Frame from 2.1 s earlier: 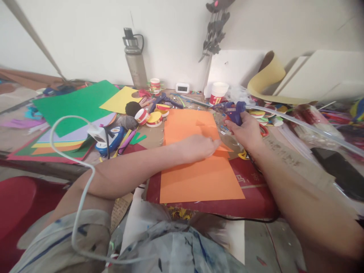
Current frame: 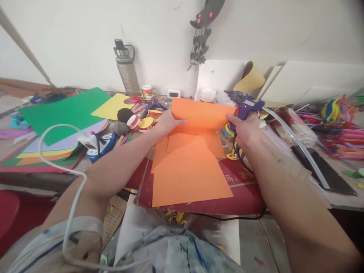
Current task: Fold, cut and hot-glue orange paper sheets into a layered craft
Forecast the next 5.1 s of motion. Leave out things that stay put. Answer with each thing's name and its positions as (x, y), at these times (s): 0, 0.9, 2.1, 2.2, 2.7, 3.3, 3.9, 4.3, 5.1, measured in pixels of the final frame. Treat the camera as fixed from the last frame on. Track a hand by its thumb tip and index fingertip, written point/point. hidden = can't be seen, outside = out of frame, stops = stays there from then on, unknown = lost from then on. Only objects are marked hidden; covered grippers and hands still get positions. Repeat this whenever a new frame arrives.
blue hot glue gun: (245, 103) (252, 101) (223, 120) (223, 119) (219, 120) (213, 121) (213, 122) (218, 120) (218, 120)
orange paper sheet: (200, 116) (195, 110) (193, 109) (193, 108) (192, 109) stops
left hand: (190, 122)/(183, 108) (180, 118)/(179, 116) (175, 118)/(177, 116) (175, 118)/(177, 117) (174, 119)/(175, 118) (174, 118)/(176, 115) (173, 120)/(175, 117) (181, 125)/(179, 117) (175, 128)/(175, 119)
right hand: (225, 115)/(235, 112) (235, 108)/(242, 106) (218, 127)/(222, 121) (219, 127)/(223, 121) (214, 127)/(215, 120) (209, 129)/(210, 122) (211, 130)/(212, 123) (214, 129)/(216, 122) (216, 129)/(218, 123)

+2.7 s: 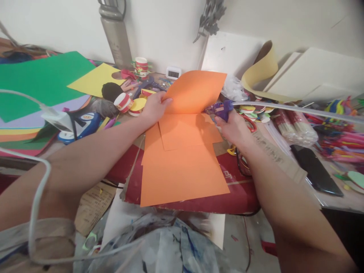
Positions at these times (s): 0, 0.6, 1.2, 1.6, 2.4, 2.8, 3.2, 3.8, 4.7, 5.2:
left hand: (171, 103)/(172, 102) (171, 102)/(174, 99) (170, 104)/(172, 101) (178, 111)/(177, 101) (172, 114)/(172, 104) stops

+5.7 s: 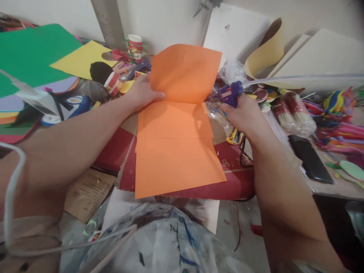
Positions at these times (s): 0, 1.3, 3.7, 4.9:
blue hot glue gun: (230, 93) (222, 98) (213, 102) (203, 100)
right hand: (222, 105)/(223, 98) (217, 108)/(219, 104) (211, 111)/(211, 107) (198, 109)/(201, 103)

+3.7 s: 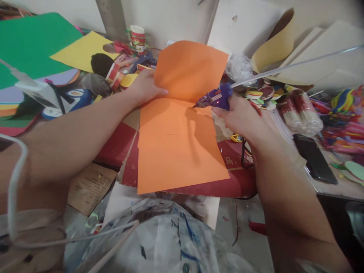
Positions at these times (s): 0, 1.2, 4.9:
blue hot glue gun: (218, 98) (207, 95) (232, 97)
right hand: (216, 107)/(216, 104) (203, 105)/(205, 98) (228, 109)/(230, 106)

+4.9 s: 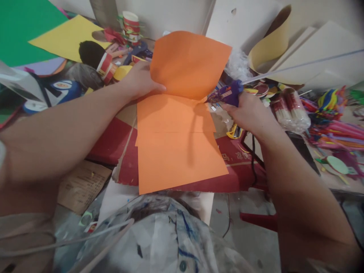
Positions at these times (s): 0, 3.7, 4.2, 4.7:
blue hot glue gun: (229, 94) hidden (236, 108) (233, 104)

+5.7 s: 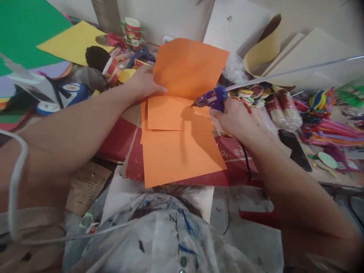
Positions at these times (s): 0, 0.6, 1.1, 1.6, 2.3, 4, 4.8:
blue hot glue gun: (214, 99) (205, 94) (209, 92) (206, 95) (201, 99) hidden (279, 142)
orange paper sheet: (189, 68) (189, 68) (190, 68) (190, 70) (189, 68) (186, 83) (180, 104)
left hand: (167, 93)/(168, 81) (169, 93)/(169, 81) (167, 93)/(171, 82) (165, 93)/(169, 83) (169, 92)/(170, 82) (174, 97)/(177, 82) unknown
right hand: (210, 111)/(213, 107) (203, 105)/(205, 101) (205, 104)/(206, 100) unknown

